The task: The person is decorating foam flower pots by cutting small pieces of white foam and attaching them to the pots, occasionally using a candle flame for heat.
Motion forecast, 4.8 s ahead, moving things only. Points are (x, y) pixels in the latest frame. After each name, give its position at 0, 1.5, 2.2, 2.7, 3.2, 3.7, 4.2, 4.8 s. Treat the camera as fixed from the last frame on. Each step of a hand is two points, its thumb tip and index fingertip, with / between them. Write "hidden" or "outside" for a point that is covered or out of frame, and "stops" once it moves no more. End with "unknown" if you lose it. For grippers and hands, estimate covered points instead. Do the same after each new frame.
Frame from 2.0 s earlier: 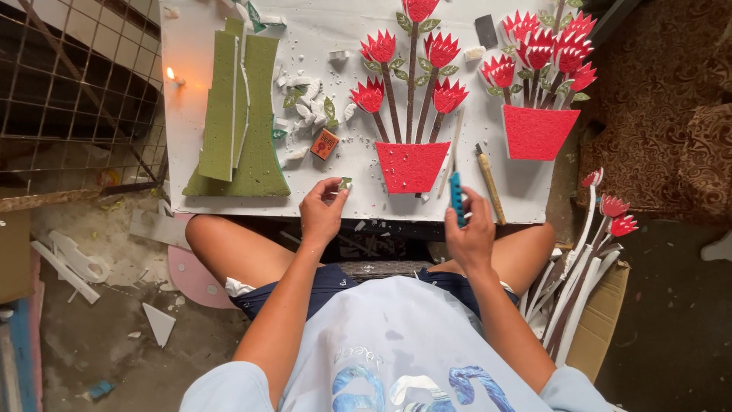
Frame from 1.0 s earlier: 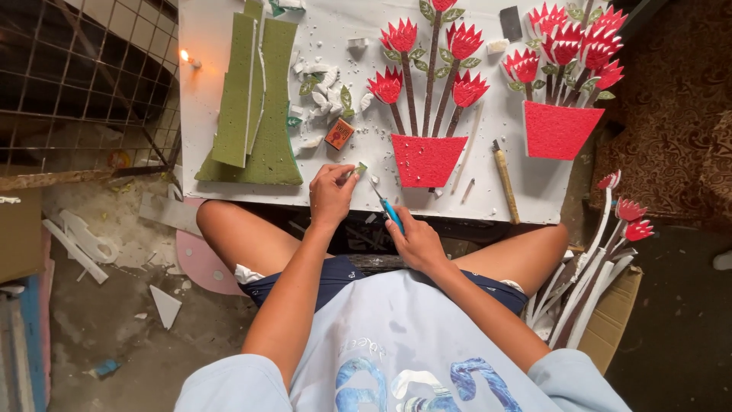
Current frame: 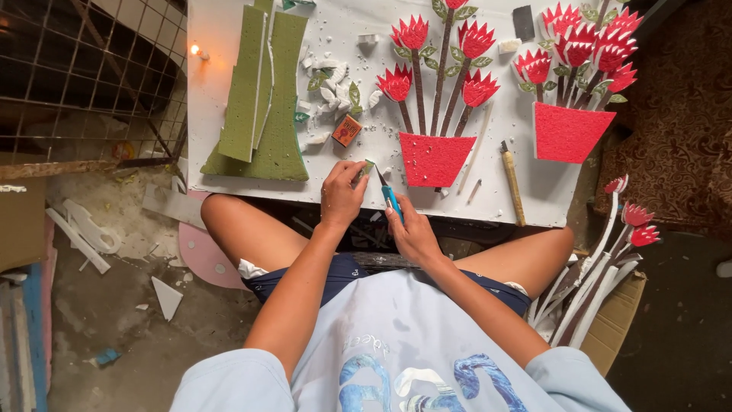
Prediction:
blue craft knife: (390, 198) (400, 206) (385, 205) (385, 202) (387, 204) (487, 201) (501, 182) (494, 186)
small green foam leaf: (367, 167) (370, 172) (370, 173) (370, 172) (372, 172) (389, 140) (394, 144) (402, 150)
left hand: (366, 177)/(365, 164) (358, 176)/(367, 172) (365, 176)/(368, 174) (366, 175)/(367, 176) (366, 175)/(369, 174) (385, 143)/(385, 138) (395, 123)/(395, 121) (400, 152)/(400, 151)
right hand: (389, 209)/(386, 199) (396, 216)/(396, 194) (383, 218)/(385, 195) (386, 215)/(386, 193) (388, 220)/(390, 195) (481, 212)/(488, 189) (492, 196)/(510, 174) (399, 161)/(399, 141)

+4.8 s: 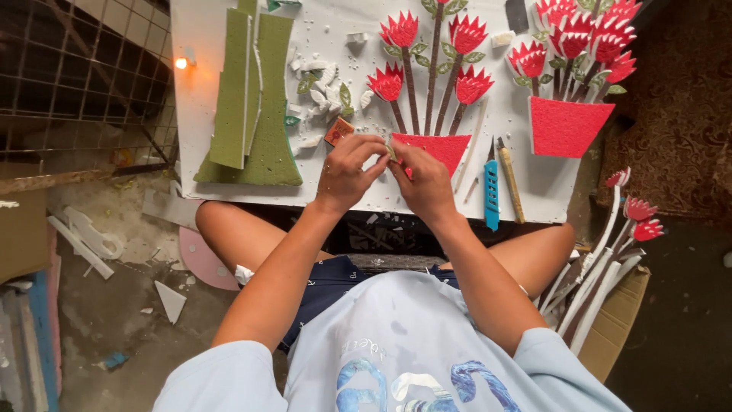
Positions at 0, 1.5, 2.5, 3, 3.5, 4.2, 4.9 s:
blue craft knife: (491, 190) (491, 190) (491, 190) (491, 190) (491, 190) (488, 181) (416, 192)
small green foam leaf: (390, 152) hidden (364, 161) (360, 159) (356, 157) (359, 157) (366, 156)
short thin stick: (471, 190) (473, 191) (229, 97) (187, 55) (320, 63) (466, 172) (466, 172)
left hand: (388, 154)/(387, 153) (388, 123)/(387, 117) (364, 161)/(363, 157) (356, 157)/(355, 149) (362, 165)/(362, 153) (356, 168)/(369, 158) (365, 156)/(359, 149)
right hand: (387, 163)/(386, 143) (468, 201)/(479, 192) (237, 104)/(235, 95) (198, 55)/(209, 57) (324, 73)/(319, 64) (477, 190)/(492, 176) (424, 209)/(417, 187)

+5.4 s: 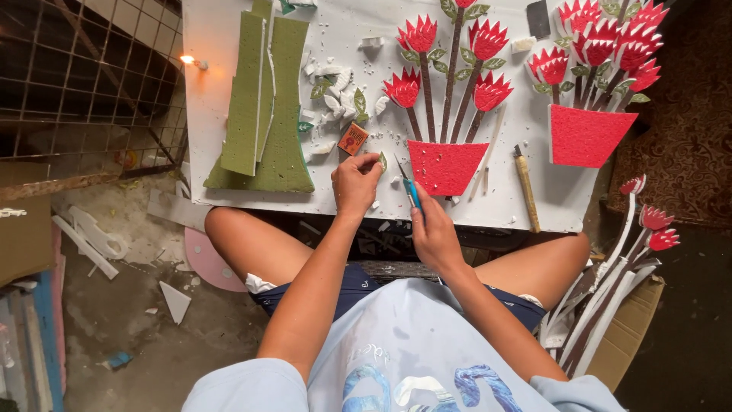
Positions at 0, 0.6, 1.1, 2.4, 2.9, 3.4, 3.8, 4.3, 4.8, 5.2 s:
blue craft knife: (412, 193) (399, 188) (399, 184) (394, 181) (395, 188) (410, 208) (414, 208) (406, 200) (405, 189) (404, 187)
right hand: (417, 209)/(414, 181) (404, 207)/(401, 179) (405, 204)/(401, 176) (402, 203)/(400, 172) (401, 210)/(401, 181) (416, 226)/(416, 198) (412, 221)/(416, 194) (406, 216)/(408, 192) (408, 206)/(407, 182) (408, 202)/(405, 178)

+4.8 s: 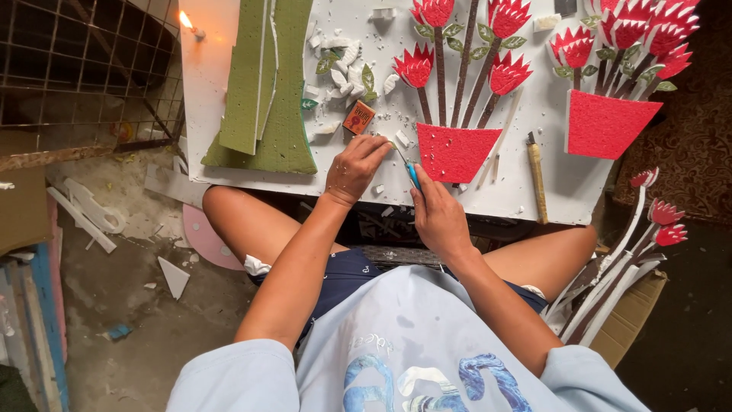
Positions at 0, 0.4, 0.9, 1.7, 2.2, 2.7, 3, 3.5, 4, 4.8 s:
blue craft knife: (412, 174) (411, 172) (411, 169) (413, 182) (515, 198) (523, 174) (522, 167) (522, 162) (521, 162) (513, 164)
small green foam leaf: (390, 145) (389, 145) (389, 144) (391, 143) (388, 134) (404, 102) (408, 97) (410, 97) (411, 98) hidden
left hand: (383, 149)/(389, 146) (382, 147)/(388, 147) (382, 146)/(387, 147) (384, 147)/(388, 147) (392, 139)/(385, 115) (409, 97)/(396, 96) (410, 95)/(397, 93) (413, 93)/(400, 93) (413, 92)/(400, 92) (400, 120)/(388, 113)
right hand: (414, 192)/(414, 166) (414, 188)/(412, 162) (416, 185)/(415, 161) (418, 201)/(416, 173) (510, 209)/(518, 188) (514, 187)/(534, 167) (512, 179)/(533, 160) (510, 177)/(531, 157) (504, 172)/(512, 169) (507, 177)/(513, 175)

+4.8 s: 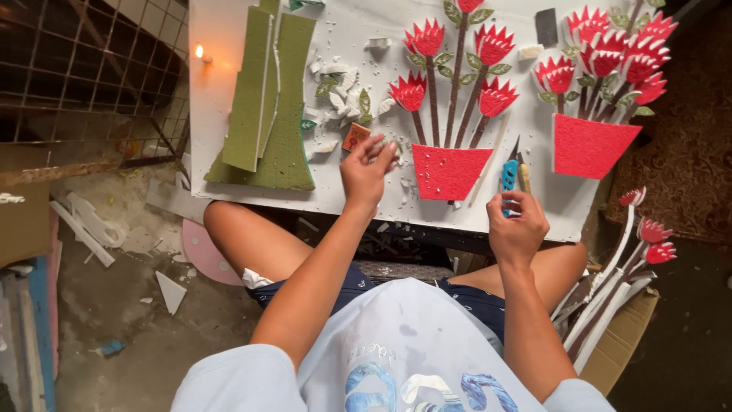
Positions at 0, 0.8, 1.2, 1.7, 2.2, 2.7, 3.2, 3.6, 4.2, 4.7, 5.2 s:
small green foam leaf: hidden hidden hidden hidden (366, 173) (384, 177) (394, 177) (394, 150) (398, 118) (401, 119) (403, 121)
short thin stick: hidden (217, 52) (213, 53) (210, 53) (389, 156) (396, 180) (404, 180) hidden hidden hidden hidden
left hand: (394, 143)/(384, 136) (374, 187)/(367, 175) (373, 185)/(367, 173) (373, 186)/(370, 173) (370, 176)/(366, 169) (385, 180)/(383, 171) (392, 178)/(391, 170) (394, 149)/(392, 145) (400, 116)/(394, 111) (402, 117)/(396, 112) (405, 121)/(397, 118)
right hand: (497, 197)/(502, 196) (231, 56)/(233, 50) (223, 56)/(228, 51) (214, 55)/(228, 55) (395, 167)/(393, 159) (405, 187)/(400, 178) (420, 187)/(409, 183) (452, 155)/(450, 151) (432, 118)/(428, 112) (432, 118)/(429, 112) (431, 124)/(428, 119)

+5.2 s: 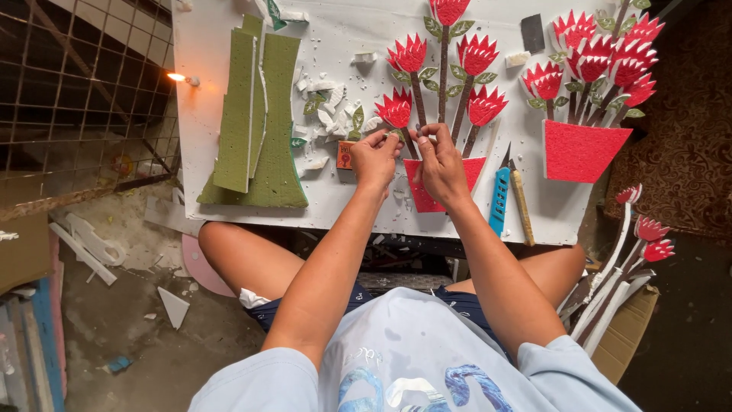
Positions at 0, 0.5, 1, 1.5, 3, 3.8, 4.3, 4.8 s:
small green foam leaf: hidden hidden hidden hidden (424, 158) (406, 157) (373, 188) (375, 187)
left hand: (396, 135)/(389, 131) (396, 133)/(384, 127) (349, 178)/(346, 176) (349, 143)/(345, 135) (426, 164)/(421, 155) (394, 163)/(391, 154) (376, 196)/(375, 181) (371, 185)/(369, 179)
right hand: (422, 140)/(419, 135) (425, 139)/(420, 135) (490, 199)/(494, 195) (481, 210)/(489, 202) (427, 167)/(432, 157) (411, 157)/(410, 151) (477, 204)/(481, 197) (496, 222)/(513, 209)

